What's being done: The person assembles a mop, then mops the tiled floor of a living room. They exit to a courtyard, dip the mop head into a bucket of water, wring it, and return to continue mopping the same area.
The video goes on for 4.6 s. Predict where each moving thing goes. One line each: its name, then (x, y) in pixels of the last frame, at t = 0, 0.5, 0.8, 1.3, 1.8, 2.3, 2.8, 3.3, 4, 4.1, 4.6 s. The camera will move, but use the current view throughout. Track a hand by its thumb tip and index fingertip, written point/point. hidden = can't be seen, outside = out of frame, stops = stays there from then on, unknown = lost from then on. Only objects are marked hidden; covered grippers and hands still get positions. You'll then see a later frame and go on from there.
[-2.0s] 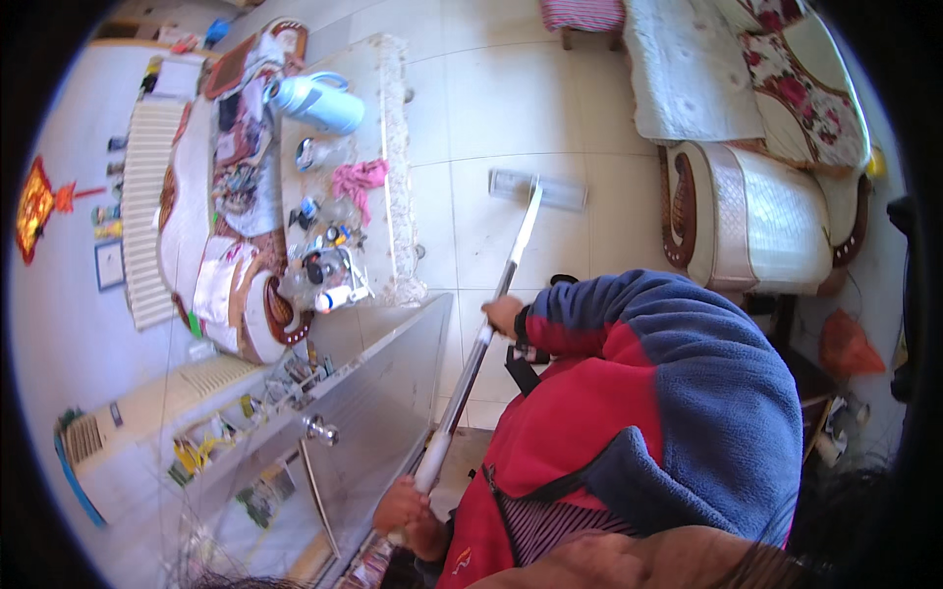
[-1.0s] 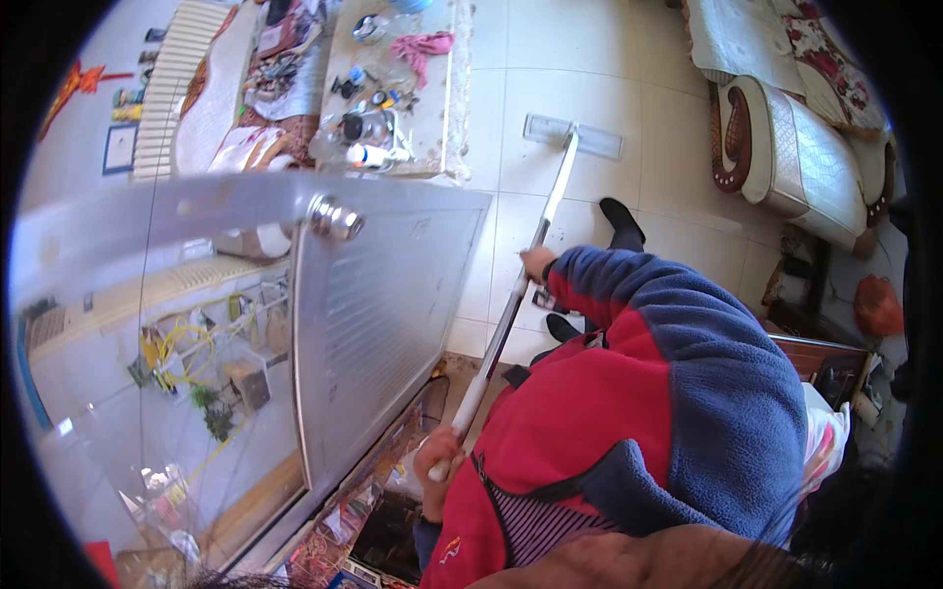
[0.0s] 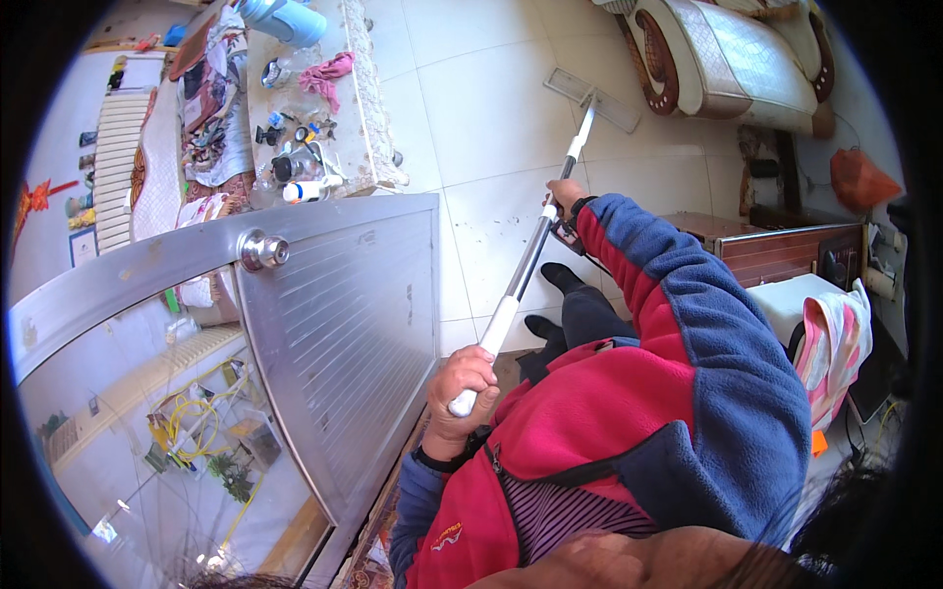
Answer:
flat mop with silver and white pole: (542, 228) (493, 342) (442, 421) (450, 418) (514, 378) (495, 444) (447, 494) (495, 466) (444, 495) (440, 496) (451, 426)
left hand: (497, 387)/(481, 390) (441, 498)/(429, 503) (391, 554)/(384, 553) (379, 554)/(374, 548) (464, 514)/(450, 512) (440, 547)/(432, 548) outside (422, 569)/(411, 565) outside outside (436, 551)/(423, 552)
right hand: (545, 184)/(544, 192) (501, 292)/(504, 306) (451, 368)/(458, 380) (459, 361)/(463, 371) (523, 311)/(522, 321) (505, 382)/(506, 393) (450, 434)/(450, 441) (508, 403)/(505, 411) (450, 435)/(449, 443) (445, 438)/(443, 446) (461, 347)/(462, 346)

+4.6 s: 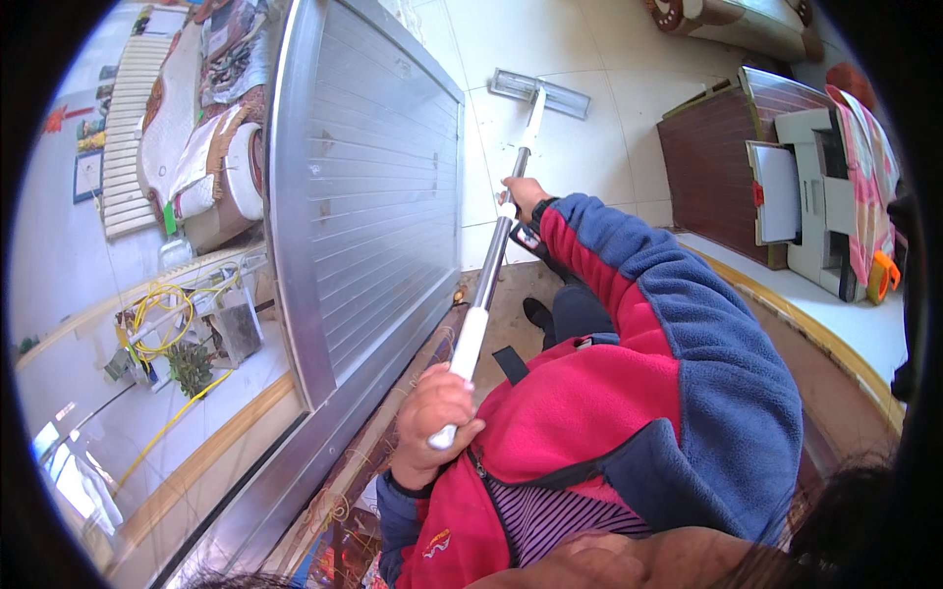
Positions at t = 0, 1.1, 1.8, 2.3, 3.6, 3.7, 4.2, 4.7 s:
flat mop with silver and white pole: (502, 228) (455, 440) (535, 390) (473, 439) (460, 479) (459, 487) (502, 551) (614, 534)
small white and red scrap of packaging: (558, 164) (558, 164) (558, 164) hidden (516, 306) (517, 318) (532, 333) (544, 347)
left hand: (488, 422)/(465, 420) (417, 587)/(407, 581) (480, 543)/(464, 545) outside (445, 587)/(436, 584) outside outside outside
right hand: (503, 179)/(502, 184) (462, 376)/(467, 386) (546, 318)/(543, 320) (473, 386)/(473, 391) (468, 417)/(470, 413) (475, 428)/(471, 421) (512, 473)/(515, 477) (605, 523)/(604, 527)

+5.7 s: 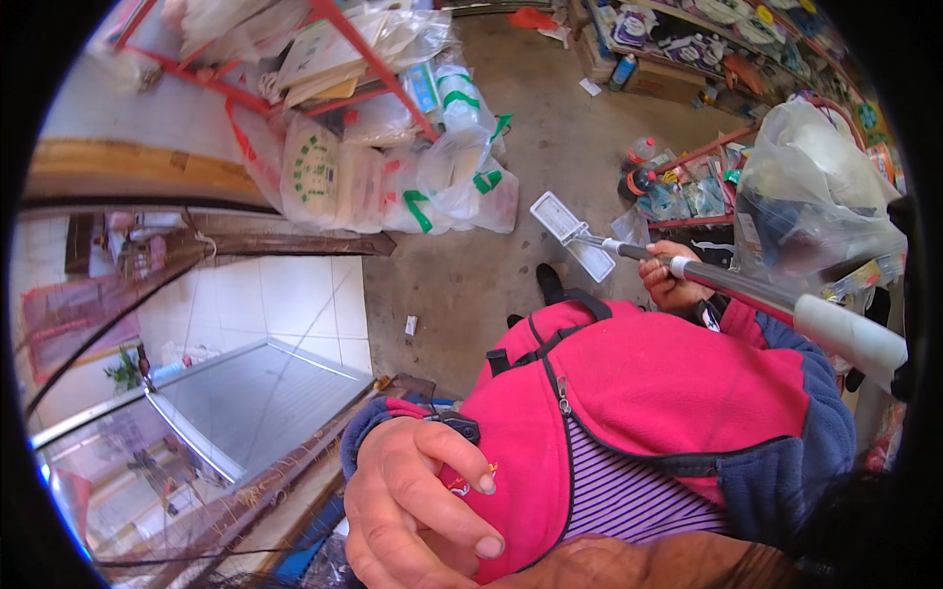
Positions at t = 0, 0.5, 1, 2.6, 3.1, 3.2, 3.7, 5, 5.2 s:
flat mop with silver and white pole: (670, 264) (661, 140) (598, 6) outside outside outside outside outside outside
metal door with plastic-covered window: (494, 6) (494, 6) (494, 6) (494, 6) outside outside outside hidden hidden
left hand: (426, 576)/outside (446, 312)/(483, 306) outside outside outside outside outside outside outside
right hand: (648, 245)/(650, 260) (639, 118)/(644, 131) outside/(584, 5) outside outside outside outside outside outside

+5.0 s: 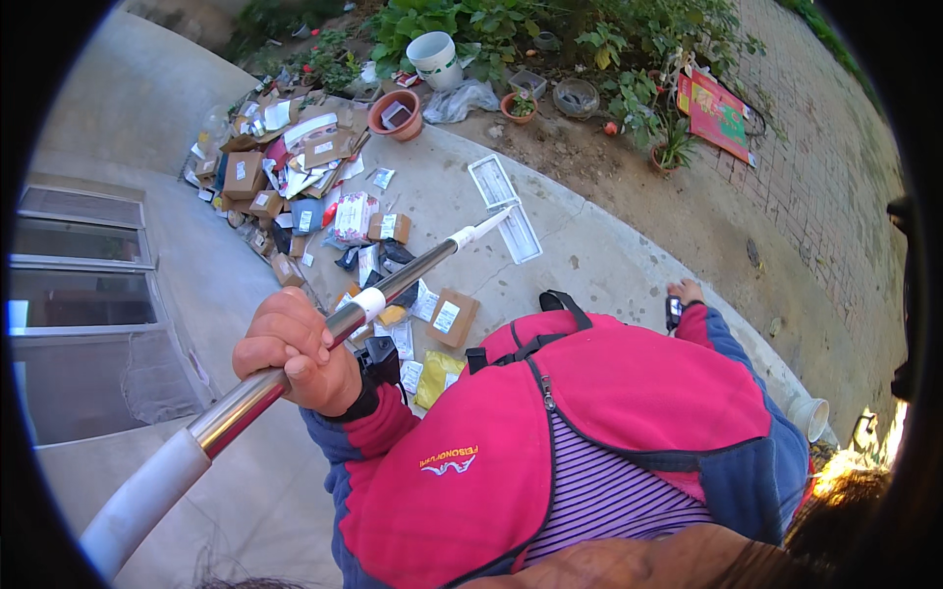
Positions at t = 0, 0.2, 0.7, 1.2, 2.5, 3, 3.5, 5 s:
flat mop with silver and white pole: (376, 297) (334, 133) (347, 82) (348, 39) (338, 44) (340, 42) (333, 40) (389, 41)
left hand: (303, 369)/(292, 357) (270, 176)/(263, 193) (298, 34)/(293, 40) (340, 28)/(333, 29) (311, 30)/(312, 43) (303, 21)/(302, 36) (299, 22)/(297, 33) (375, 21)/(373, 24)
right hand: (674, 278)/(672, 279) (541, 167)/(536, 185) (403, 83)/(403, 87) (364, 39)/(362, 44) (347, 58)/(347, 63) (363, 53)/(362, 57) (362, 48)/(359, 53) (399, 54)/(398, 58)

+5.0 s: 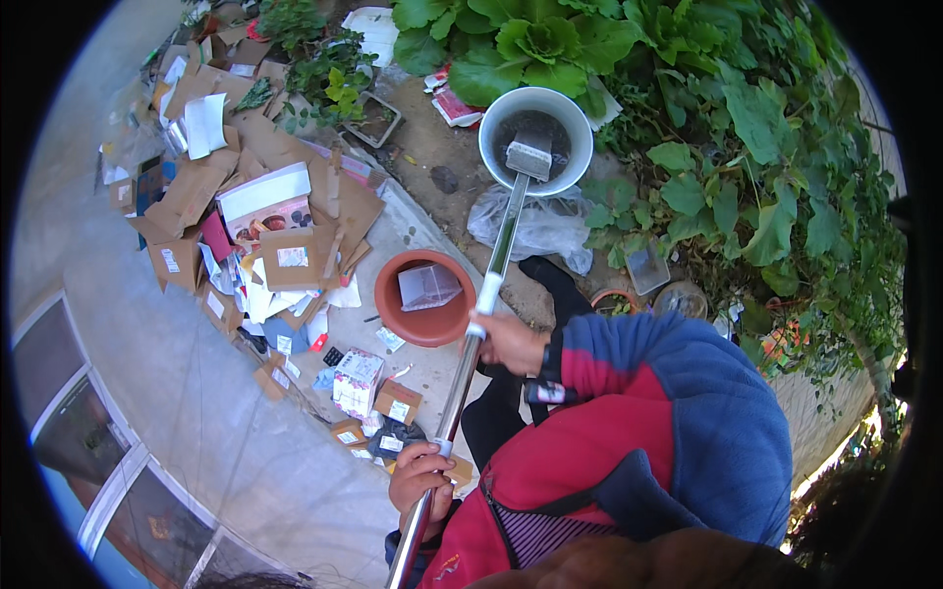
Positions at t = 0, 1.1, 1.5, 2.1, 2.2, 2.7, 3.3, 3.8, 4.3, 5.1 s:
flat mop with silver and white pole: (469, 358) (453, 349) (468, 347) (467, 364) (455, 379) (475, 351) (467, 355) (451, 376) (458, 355) (449, 382)
left hand: (459, 481)/(451, 484) (421, 467)/(421, 465) (443, 469)/(440, 465) (446, 468)/(443, 465) (442, 469)/(440, 464) (451, 472)/(450, 468) (446, 471)/(446, 468) (423, 462)/(425, 460) stops
right hand: (477, 300)/(472, 312) (481, 244)/(475, 260) (491, 230)/(488, 245) (484, 265)/(472, 287) (464, 321)/(457, 341) (503, 205)/(504, 215) (492, 248)/(488, 267) (460, 319)/(457, 335) (496, 224)/(487, 243) (463, 321)/(454, 342)

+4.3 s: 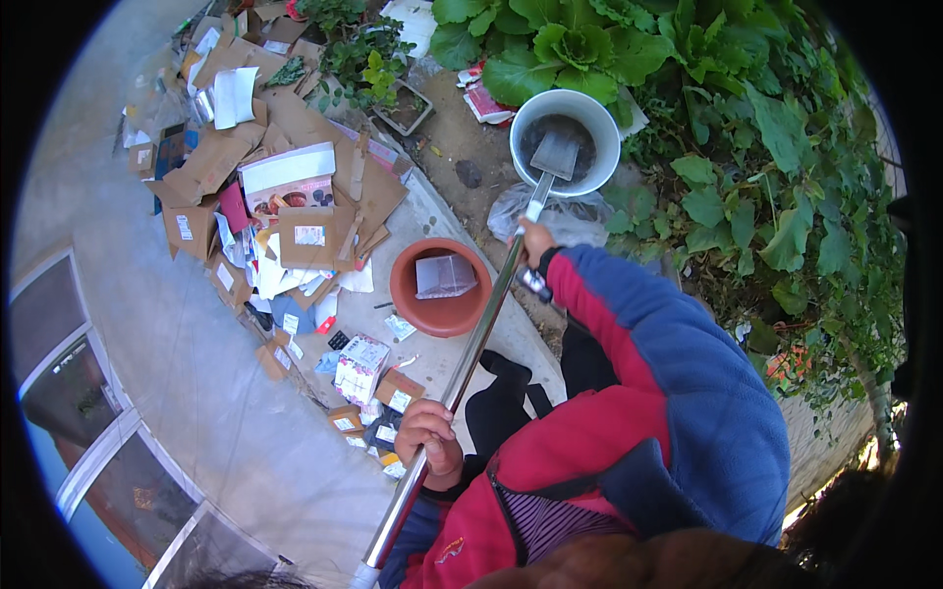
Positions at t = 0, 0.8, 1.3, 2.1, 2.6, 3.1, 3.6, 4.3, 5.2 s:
flat mop with silver and white pole: (477, 339) (469, 363) (481, 333) (479, 336) (484, 329) (472, 354) (463, 365) (406, 464) (414, 490)
left hand: (437, 440)/(438, 441) (443, 441)/(438, 436) (434, 442)/(433, 439) (431, 434)/(429, 432) (445, 431)/(440, 428) (446, 424)/(443, 422) (447, 424)/(439, 427) outside outside
right hand: (521, 217)/(511, 235) (484, 306)/(473, 327) (529, 201)/(523, 216) (518, 226)/(508, 243) (526, 210)/(522, 224) (498, 279)/(491, 300) (482, 289)/(473, 311) (487, 251)/(481, 275) (403, 339)/(405, 343)

